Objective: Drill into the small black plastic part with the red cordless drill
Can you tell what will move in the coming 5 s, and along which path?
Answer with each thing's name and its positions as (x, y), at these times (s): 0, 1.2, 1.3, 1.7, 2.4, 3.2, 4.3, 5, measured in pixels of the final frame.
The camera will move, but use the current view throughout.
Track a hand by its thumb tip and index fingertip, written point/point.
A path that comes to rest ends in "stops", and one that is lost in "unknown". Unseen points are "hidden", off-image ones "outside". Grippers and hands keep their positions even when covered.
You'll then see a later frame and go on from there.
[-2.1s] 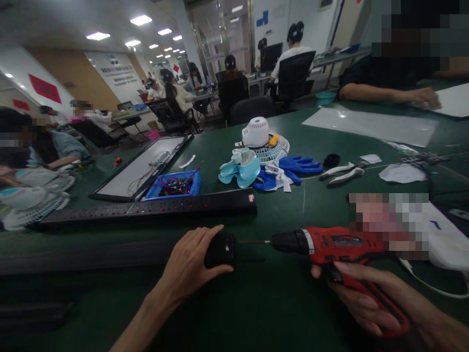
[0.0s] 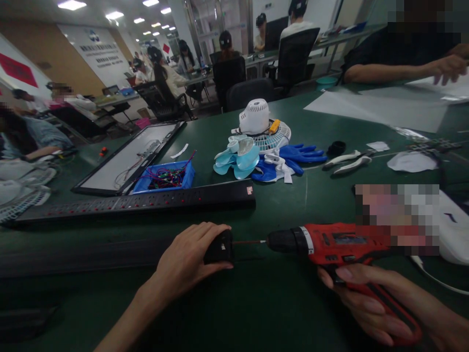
left hand: (227, 264)/(230, 229) (233, 266)/(231, 229) (232, 266)/(230, 229) (229, 264)/(229, 228) (231, 265)/(230, 229) (233, 264)/(229, 229) (237, 263)/(232, 228) (237, 263)/(232, 227)
right hand: (334, 269)/(329, 286) (333, 265)/(336, 286) (334, 268)/(334, 285) (332, 262)/(332, 282) (327, 258)/(340, 284) (330, 256)/(344, 285) (332, 256)/(347, 289) (332, 253)/(345, 283)

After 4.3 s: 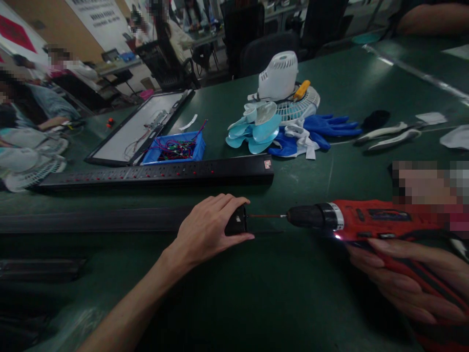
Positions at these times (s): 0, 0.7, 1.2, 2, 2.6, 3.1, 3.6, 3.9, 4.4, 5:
red cordless drill: (383, 219) (380, 218) (382, 218) (388, 219) (386, 216) (393, 225) (387, 222) (385, 220) (380, 219) (387, 221)
right hand: (365, 236)/(377, 270) (364, 234)/(376, 264) (366, 234)/(375, 263) (370, 237)/(356, 258) (375, 233)/(406, 291) (375, 249)/(388, 279) (375, 245)/(347, 243) (374, 243)/(337, 234) (368, 243)/(335, 238) (369, 243)/(348, 254)

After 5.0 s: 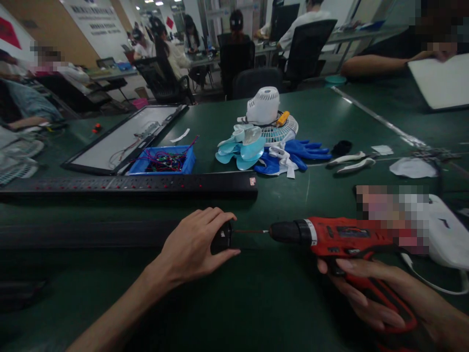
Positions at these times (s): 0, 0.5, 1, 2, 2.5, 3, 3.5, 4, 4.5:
right hand: (334, 256)/(319, 267) (327, 258)/(333, 282) (328, 260)/(328, 278) (327, 259)/(347, 295) (323, 260)/(345, 292) (322, 260)/(342, 295) (322, 263)/(336, 291) (335, 249)/(309, 267) (329, 244)/(311, 273)

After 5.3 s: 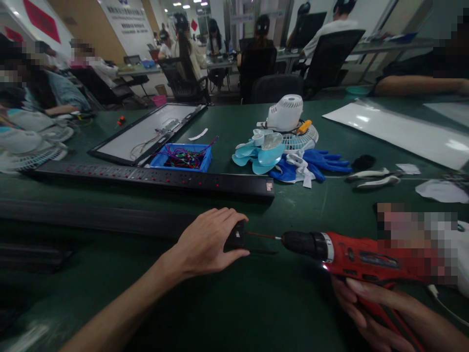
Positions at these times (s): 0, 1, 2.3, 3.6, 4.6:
right hand: (341, 277)/(351, 311) (344, 277)/(364, 313) (352, 278)/(369, 312) (351, 271)/(332, 276) (348, 272)/(352, 301)

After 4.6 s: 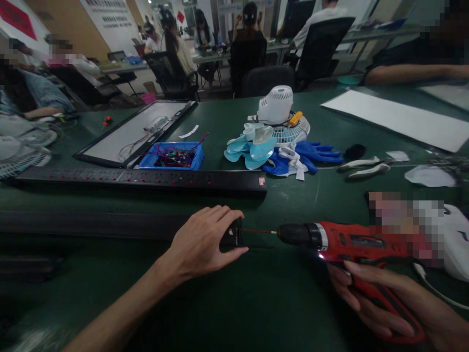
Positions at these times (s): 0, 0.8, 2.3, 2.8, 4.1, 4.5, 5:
right hand: (340, 261)/(345, 290) (335, 260)/(354, 299) (335, 262)/(346, 291) (337, 264)/(351, 295) (338, 245)/(316, 271) (340, 251)/(321, 274) (337, 266)/(331, 288)

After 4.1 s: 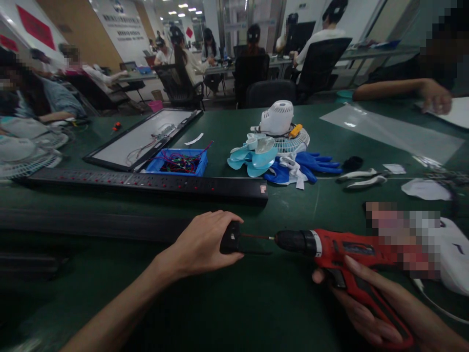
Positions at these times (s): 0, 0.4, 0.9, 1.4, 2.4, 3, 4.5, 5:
right hand: (336, 253)/(315, 278) (337, 259)/(319, 282) (334, 273)/(329, 295) (333, 269)/(346, 305) (333, 272)/(347, 302) (329, 269)/(346, 299) unknown

